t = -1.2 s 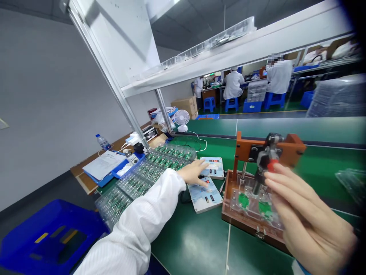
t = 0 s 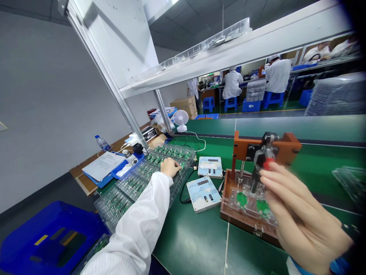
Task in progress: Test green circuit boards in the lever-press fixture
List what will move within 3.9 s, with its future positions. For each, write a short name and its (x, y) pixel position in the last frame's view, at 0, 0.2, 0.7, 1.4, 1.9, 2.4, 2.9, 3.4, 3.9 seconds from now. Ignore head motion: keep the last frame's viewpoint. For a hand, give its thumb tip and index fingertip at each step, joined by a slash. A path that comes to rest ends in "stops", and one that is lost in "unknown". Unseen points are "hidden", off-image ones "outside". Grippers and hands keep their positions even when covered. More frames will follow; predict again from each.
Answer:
red-handled press lever: (269, 165) (268, 164) (270, 165) (271, 165) (270, 167) (272, 168) (272, 173) (295, 131) (269, 113)
left hand: (180, 168)/(178, 167) (181, 167)/(179, 169) (181, 168)/(178, 167) (177, 163)/(175, 167) (183, 168)/(180, 171) (183, 168)/(179, 170) (184, 168)/(180, 171) (185, 168)/(180, 170) (189, 165)/(185, 168)
right hand: (264, 192)/(263, 181) (264, 192)/(263, 181) (265, 192)/(262, 180) (271, 191)/(268, 178) (270, 189)/(271, 178) (272, 189)/(275, 178) (266, 186)/(266, 173) (295, 129)/(283, 114) (311, 153)/(308, 139)

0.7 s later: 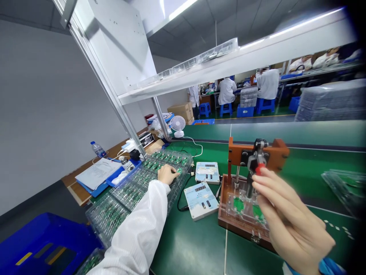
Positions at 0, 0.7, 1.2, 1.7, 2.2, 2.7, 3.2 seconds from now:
red-handled press lever: (261, 170) (262, 171) (261, 173) (263, 174) (263, 178) (280, 139) (259, 121)
left hand: (178, 174)/(175, 173) (175, 169)/(172, 173) (181, 174)/(177, 177) (181, 174)/(177, 176) (181, 174)/(177, 177) (182, 174)/(177, 177) (186, 171)/(182, 174)
right hand: (258, 197)/(254, 185) (263, 196)/(259, 183) (262, 194)/(262, 183) (264, 194)/(265, 183) (259, 191)/(257, 178) (279, 138)/(268, 124) (298, 159)/(295, 145)

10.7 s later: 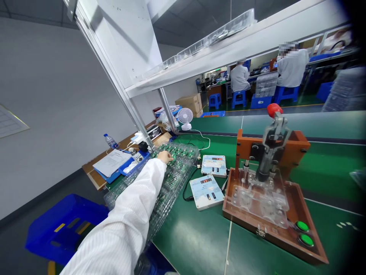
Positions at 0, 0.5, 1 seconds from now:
left hand: (173, 158)/(170, 159) (173, 159)/(171, 158) (205, 232)/(205, 238)

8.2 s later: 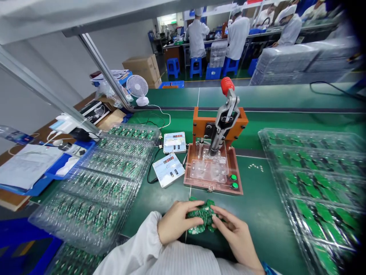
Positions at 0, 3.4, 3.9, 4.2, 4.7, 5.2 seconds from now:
bunch of green circuit boards: (203, 217) (210, 216) (205, 216) stops
green oval circuit board: hidden (182, 203) (181, 201) (175, 202) (172, 199) (170, 199)
green oval circuit board: hidden hidden hidden hidden (185, 204) (207, 205)
left hand: (204, 223)/(205, 202) (174, 214)/(179, 213) (178, 209)/(182, 206) (174, 200)/(176, 201) (168, 203)/(177, 204) (173, 204)/(172, 197)
right hand: (212, 218)/(209, 208) (241, 235)/(234, 228) (229, 227)/(222, 222) (194, 215)/(187, 211) (187, 212)/(181, 199) (208, 213)/(208, 197)

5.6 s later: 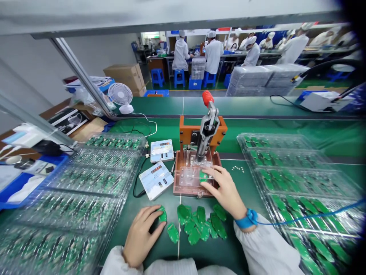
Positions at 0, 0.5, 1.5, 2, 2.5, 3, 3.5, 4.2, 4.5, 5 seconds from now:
red-handled press lever: (208, 99) (208, 99) (208, 99) (223, 91) (208, 157) (207, 162) stops
bunch of green circuit boards: (198, 225) (198, 225) (207, 227) (207, 228) (208, 228) (197, 225) (200, 229) stops
green oval circuit board: (163, 215) (188, 178) stops
left hand: (163, 221)/(163, 214) (187, 183)/(188, 180) (202, 226)/(209, 212) (203, 224)/(207, 214) (203, 219)/(206, 214) (200, 219)/(199, 216) (166, 185)/(166, 156) (162, 187)/(161, 157) stops
right hand: (204, 182)/(203, 172) (204, 182)/(203, 175) (234, 135)/(236, 120) (224, 87)/(219, 48) (211, 177)/(203, 173) (211, 179)/(206, 173) stops

